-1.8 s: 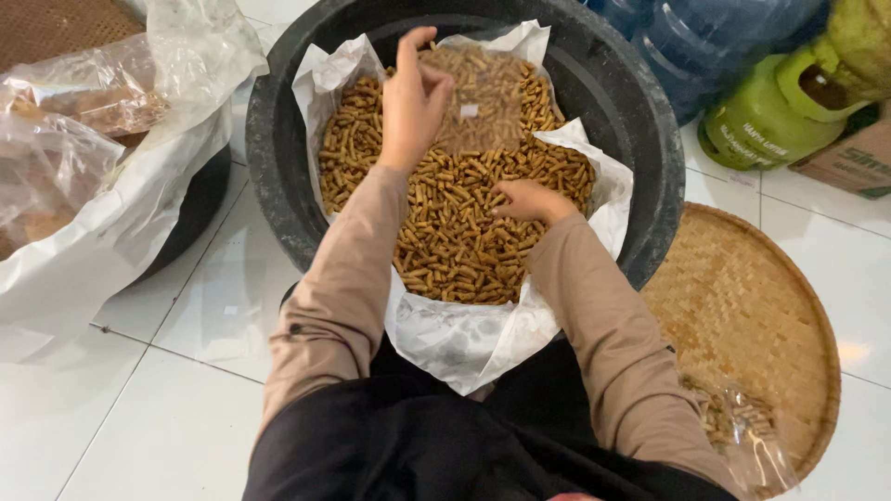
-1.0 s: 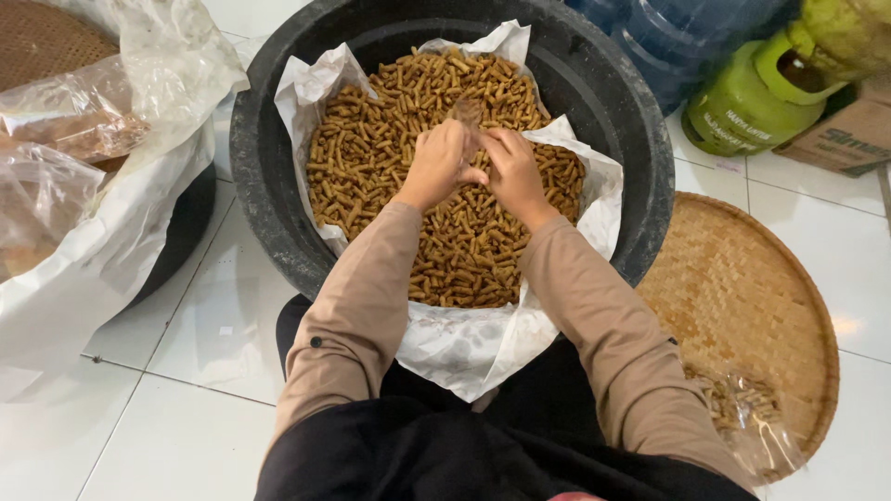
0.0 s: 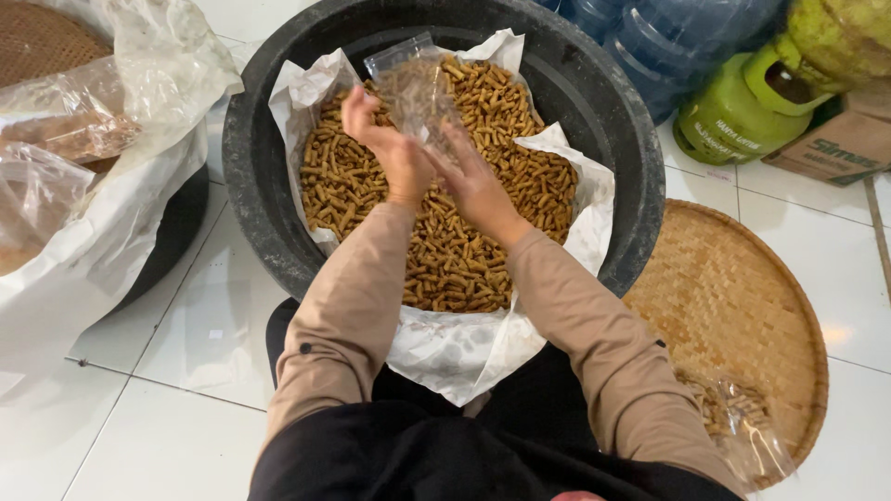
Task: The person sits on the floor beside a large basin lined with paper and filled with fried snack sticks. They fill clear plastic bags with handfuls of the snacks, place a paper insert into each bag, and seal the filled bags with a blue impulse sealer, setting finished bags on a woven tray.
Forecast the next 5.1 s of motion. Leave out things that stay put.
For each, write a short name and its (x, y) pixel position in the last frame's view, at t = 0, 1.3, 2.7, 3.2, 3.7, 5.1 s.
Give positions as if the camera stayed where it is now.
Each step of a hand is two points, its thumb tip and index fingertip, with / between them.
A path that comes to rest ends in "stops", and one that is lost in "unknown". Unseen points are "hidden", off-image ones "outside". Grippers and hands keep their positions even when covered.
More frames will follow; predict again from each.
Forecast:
clear plastic bag: (415, 92) (378, 115) (389, 130) (373, 151) (373, 104) (409, 107)
left hand: (400, 120)/(370, 89) (287, 124)/(323, 95) (324, 157)/(349, 165) (333, 162)/(362, 163) (299, 144)/(328, 126) (340, 144)/(377, 127)
right hand: (447, 179)/(424, 147) (333, 106)/(329, 85) (433, 64)/(436, 40) (268, 80)/(273, 66) outside (462, 248)/(452, 235)

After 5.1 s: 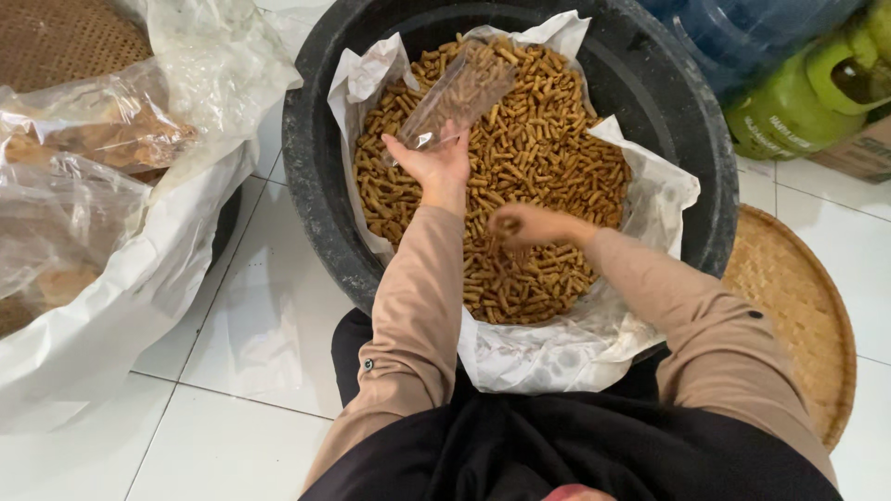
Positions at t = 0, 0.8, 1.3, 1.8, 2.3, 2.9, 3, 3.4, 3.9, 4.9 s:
clear plastic bag: (457, 95) (465, 104) (459, 91) (468, 116) (467, 115) (459, 108) (458, 107) (460, 99) (478, 107) (472, 122)
handful of fried snack sticks: (507, 228) (496, 89) (436, 117) (436, 118) (432, 121) hidden hidden hidden hidden hidden
handful of fried snack sticks: hidden hidden hidden hidden (516, 277) (519, 53) (520, 44) (516, 45) hidden hidden
left hand: (384, 135)/(418, 114) (394, 139)/(426, 117) (382, 132)/(419, 103) (397, 113)/(422, 93) (397, 109)/(414, 96) (397, 138)/(413, 117) (398, 139)/(413, 118) (407, 135)/(423, 110) (418, 113)/(434, 100) (426, 118)/(440, 110)
right hand: (507, 247)/(496, 233) (516, 40)/(522, 12) (598, 46)/(572, 28) (437, 288)/(419, 248) (525, 284)/(511, 280) (512, 84)/(503, 59) (506, 79)/(499, 56) (513, 50)/(501, 30) (567, 72)/(567, 37) (489, 262)/(466, 241)

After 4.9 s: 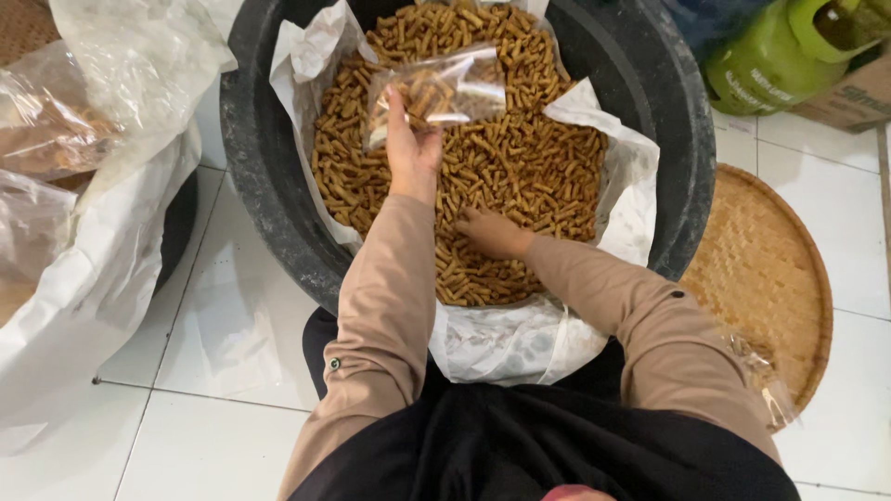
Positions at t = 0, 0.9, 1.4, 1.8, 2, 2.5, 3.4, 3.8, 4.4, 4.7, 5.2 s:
clear plastic bag: (437, 95) (486, 121) (537, 130) outside outside (758, 386) (777, 388) stops
clear plastic bag: hidden hidden hidden hidden hidden hidden hidden hidden (252, 301) (227, 295) (178, 335)
left hand: (389, 92)/(403, 83) (416, 119)/(440, 99) (497, 93)/(527, 93) (460, 205)/(433, 183) (445, 192)/(422, 167) (443, 201)/(422, 173) (477, 155)/(466, 125) (230, 144)/(219, 131) (286, 275)/(214, 277) (269, 305)/(180, 308) (169, 340)/(107, 326)
right hand: (467, 241)/(442, 221) (548, 106)/(550, 102) (553, 162)/(552, 106) (793, 306)/(854, 273) (787, 348)/(844, 323) (663, 394)/(678, 376) (672, 415)/(656, 414) (763, 382)/(759, 383) (472, 185)/(473, 150) (481, 194)/(478, 166) (482, 188)/(476, 161)

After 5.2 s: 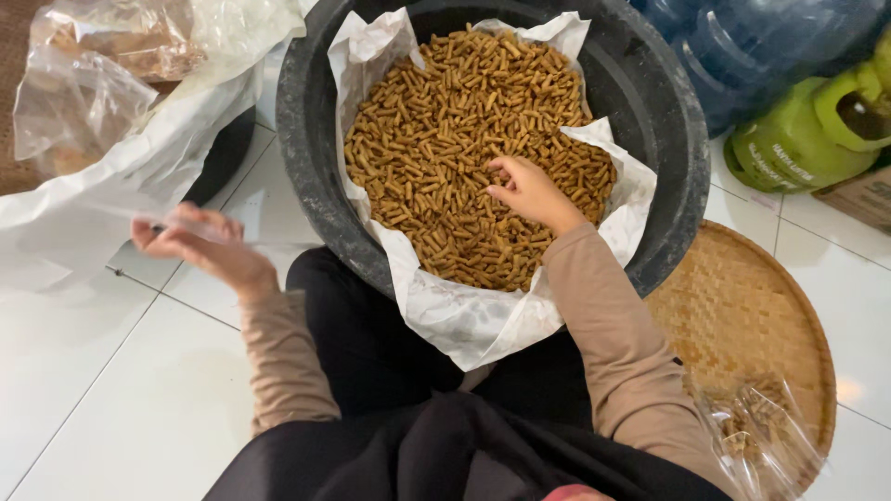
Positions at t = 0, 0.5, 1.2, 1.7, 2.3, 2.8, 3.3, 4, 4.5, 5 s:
clear plastic bag: (195, 228) (450, 76) (489, 158) (474, 225) (465, 295) (500, 180) (488, 115) (496, 64) (527, 139) (387, 52)
left hand: (186, 227)/(145, 212) (441, 24)/(476, 34) (451, 66)/(512, 103) (508, 162)/(485, 144) (473, 322)/(523, 315) (481, 156)/(483, 135) (489, 113)/(473, 101) (496, 93)/(458, 72) (530, 116)/(514, 99) (311, 34)/(325, 25)
right hand: (490, 191)/(491, 167) (512, 145)/(524, 125) (526, 146)/(526, 162) (529, 148)/(538, 150) (522, 162)/(534, 156) (557, 133)/(564, 124) (510, 152)/(498, 127) (503, 151)/(503, 103) (503, 147)/(521, 100) (454, 209)/(444, 181)

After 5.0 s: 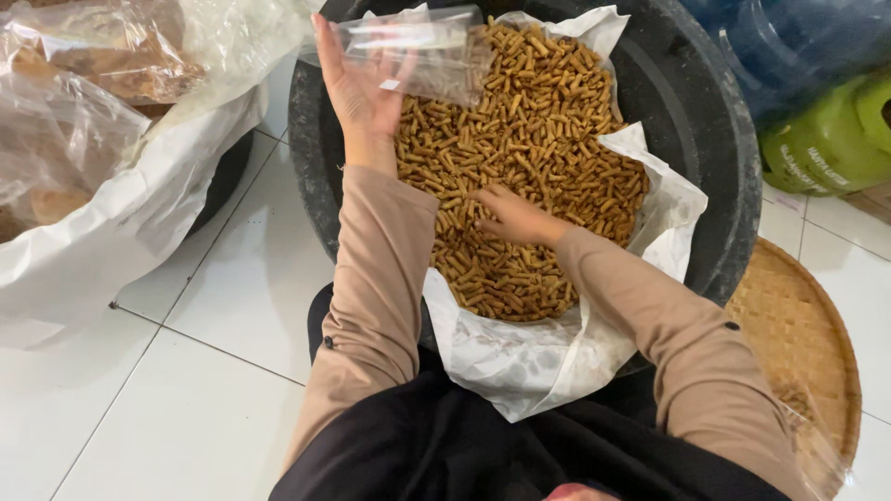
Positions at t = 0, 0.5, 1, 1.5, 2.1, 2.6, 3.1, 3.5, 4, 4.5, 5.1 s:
clear plastic bag: (406, 56) (422, 62) (455, 60) (492, 85) (502, 79) (478, 78) (472, 100) (479, 88) (479, 88) (482, 82) (490, 89)
handful of fried snack sticks: hidden hidden (498, 290) (622, 74) (543, 62) (458, 88) (445, 81) (445, 99) hidden hidden hidden
handful of fried snack sticks: hidden hidden hidden hidden hidden hidden (481, 292) (573, 216) (524, 59) hidden hidden
left hand: (323, 39)/(332, 21) (348, 53)/(374, 50) (386, 64)/(413, 85) (417, 77)/(454, 79) (414, 89)/(455, 86) (388, 75)/(446, 55) (418, 66)/(441, 56) (417, 82)/(433, 67) (417, 103)/(436, 80) (424, 74)/(442, 60) (429, 93)/(449, 77)
right hand: (474, 223)/(463, 192) (378, 225)/(358, 188) (521, 316)/(493, 301) (601, 88)/(611, 62) (603, 19)/(571, 31) (482, 203)/(483, 175) (505, 318)/(475, 303) (573, 241)/(569, 235) (541, 54)/(531, 42) (500, 301)/(485, 279) (583, 108)/(587, 96)

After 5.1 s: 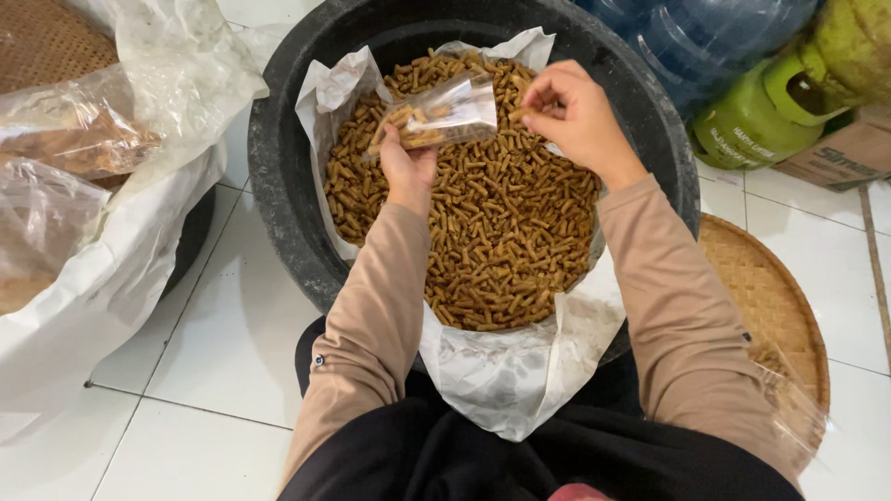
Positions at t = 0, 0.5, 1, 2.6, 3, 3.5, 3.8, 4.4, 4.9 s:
clear plastic bag: (440, 114) (449, 113) (445, 128) (378, 90) (380, 100) (399, 104) (409, 104) (419, 107) (429, 113)
left hand: (383, 126)/(400, 109) (422, 109)/(437, 101) (413, 111)/(430, 102) (330, 139)/(343, 111) (331, 142)/(344, 112) (346, 140)/(362, 114) (357, 139)/(373, 113) (370, 98)/(380, 88) (376, 129)/(393, 109)
right hand: (527, 123)/(529, 111) (476, 148)/(454, 120) (461, 142)/(447, 129) (469, 5)/(466, 5) (379, 132)/(401, 101) (443, 139)/(443, 136) (445, 72)/(439, 54) (459, 277)/(442, 267) (500, 121)/(504, 114)

